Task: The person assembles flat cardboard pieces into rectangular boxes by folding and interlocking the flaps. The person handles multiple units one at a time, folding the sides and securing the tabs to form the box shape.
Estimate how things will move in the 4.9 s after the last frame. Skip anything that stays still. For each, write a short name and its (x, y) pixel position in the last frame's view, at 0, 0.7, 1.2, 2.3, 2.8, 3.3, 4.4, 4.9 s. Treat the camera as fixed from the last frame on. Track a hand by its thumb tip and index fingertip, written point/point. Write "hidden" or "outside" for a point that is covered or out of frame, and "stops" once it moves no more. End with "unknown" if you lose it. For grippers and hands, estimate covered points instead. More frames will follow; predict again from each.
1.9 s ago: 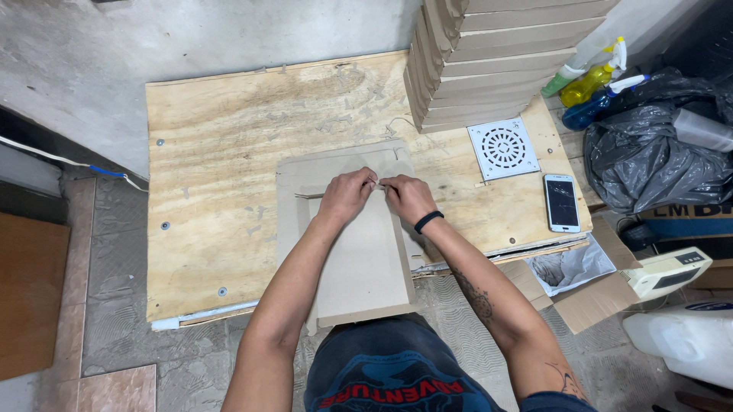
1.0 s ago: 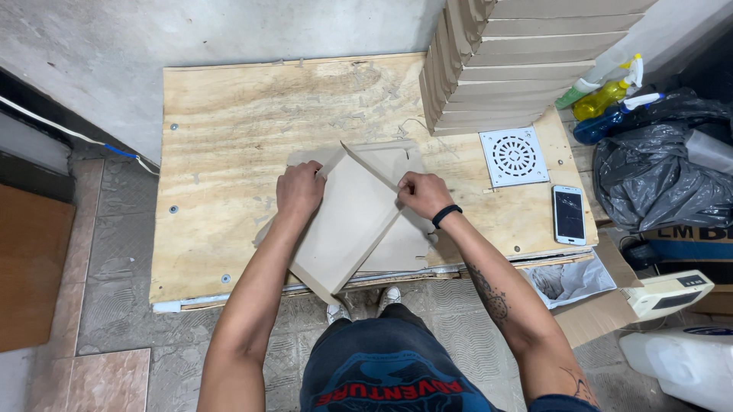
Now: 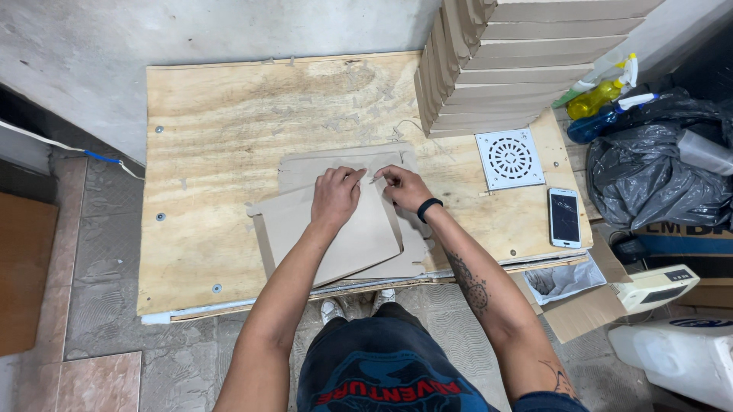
brown cardboard box tray: (329, 229) (331, 230) (329, 231) (328, 232) (326, 235) (335, 211) (343, 232) (346, 236)
left hand: (356, 183)/(363, 173) (358, 183)/(365, 173) (360, 187)/(368, 184) (358, 183)/(359, 178) (358, 184)/(362, 177) (288, 177)/(267, 157) (345, 173)/(358, 162) (345, 175)/(353, 164)
right hand: (389, 188)/(379, 175) (383, 177)/(379, 175) (383, 175)/(380, 172) (373, 186)/(369, 178) (373, 182)/(366, 176) (398, 184)/(393, 177) (370, 179)/(367, 159) (373, 179)/(367, 165)

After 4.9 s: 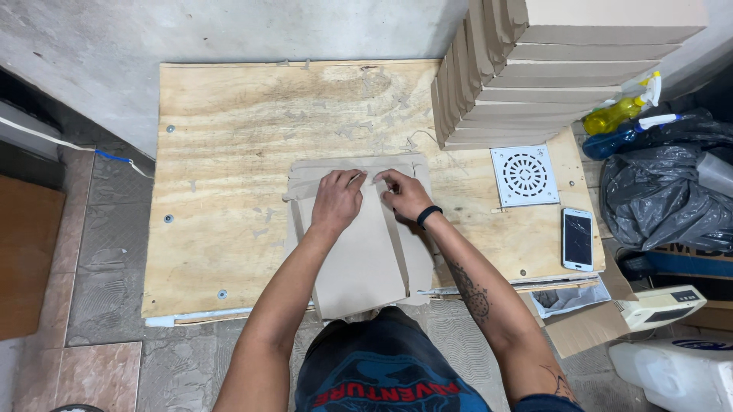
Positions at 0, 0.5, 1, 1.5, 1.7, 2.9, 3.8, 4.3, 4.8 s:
brown cardboard box tray: (354, 248) (355, 248) (356, 249) (357, 250) (355, 249) (353, 249) (330, 229) (323, 238) (321, 236)
left hand: (356, 187)/(365, 176) (357, 188)/(365, 176) (361, 187)/(369, 185) (362, 186)/(366, 184) (360, 189)/(366, 187) (358, 185)/(360, 181) (293, 195)/(297, 180) (332, 195)/(340, 190) (354, 193)/(362, 188)
right hand: (384, 192)/(379, 177) (382, 187)/(377, 181) (385, 178)/(381, 177) (382, 179)/(379, 178) (380, 180)/(377, 179) (376, 180)/(371, 178) (386, 199)/(386, 193) (378, 199)/(377, 183) (378, 193)/(378, 179)

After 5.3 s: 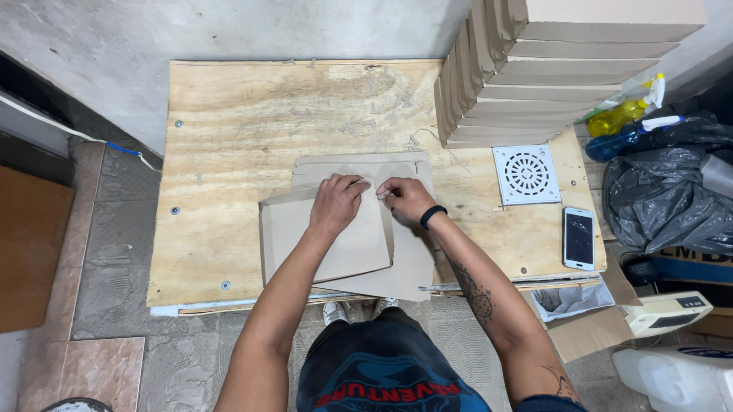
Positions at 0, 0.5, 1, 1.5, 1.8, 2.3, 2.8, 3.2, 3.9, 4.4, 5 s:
right hand: (387, 198)/(379, 193) (389, 193)/(382, 194) (384, 190)/(382, 186) (384, 185)/(382, 181) (383, 187)/(379, 186) (379, 189)/(376, 186) (375, 189)/(374, 188) (377, 185)/(377, 188) (376, 180)/(376, 178) (377, 180)/(376, 182) (375, 187)/(374, 180)

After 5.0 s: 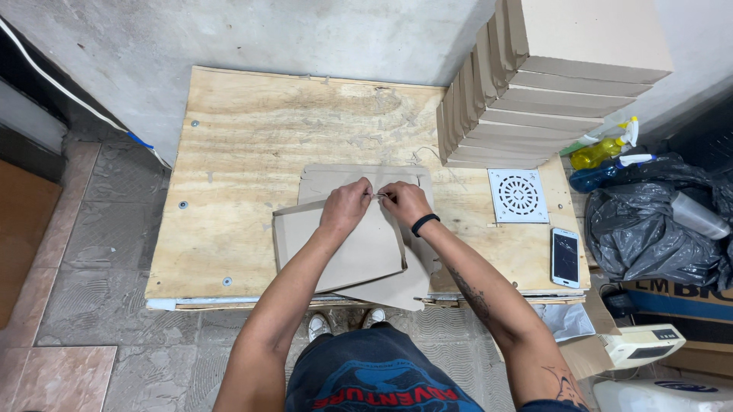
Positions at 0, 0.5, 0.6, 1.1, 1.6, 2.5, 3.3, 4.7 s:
brown cardboard box tray: (340, 244) (343, 247) (342, 240) (345, 242) (342, 234) (322, 208) (203, 237) (204, 239)
flat die-cut cardboard blank: (364, 232) (364, 232) (364, 232) (364, 232) (364, 232) (364, 232) (364, 232) (374, 217)
left hand: (367, 196)/(366, 195) (369, 196)/(370, 195) (369, 195)/(370, 195) (349, 198)/(353, 188) (289, 199)/(293, 194) (253, 198)/(245, 189) (134, 287)/(132, 271) (375, 272)/(376, 240)
right hand: (383, 198)/(381, 192) (384, 195)/(380, 192) (384, 195)/(382, 192) (390, 196)/(385, 191) (391, 190)/(387, 185) (384, 196)/(383, 188) (274, 214)/(267, 205) (395, 176)/(393, 166)

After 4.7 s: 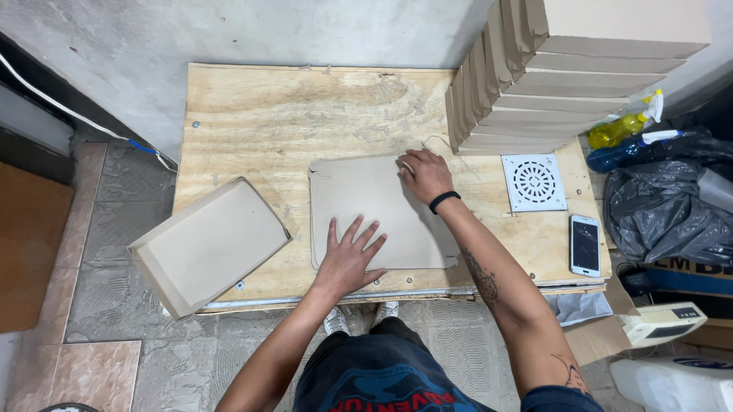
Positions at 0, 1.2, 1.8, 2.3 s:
left hand: (386, 271)/(386, 238) (391, 268)/(398, 245) (370, 201)/(359, 167) (364, 208)/(357, 161)
right hand: (402, 169)/(400, 158) (387, 170)/(386, 168) (401, 184)/(398, 169) (400, 190)/(399, 175)

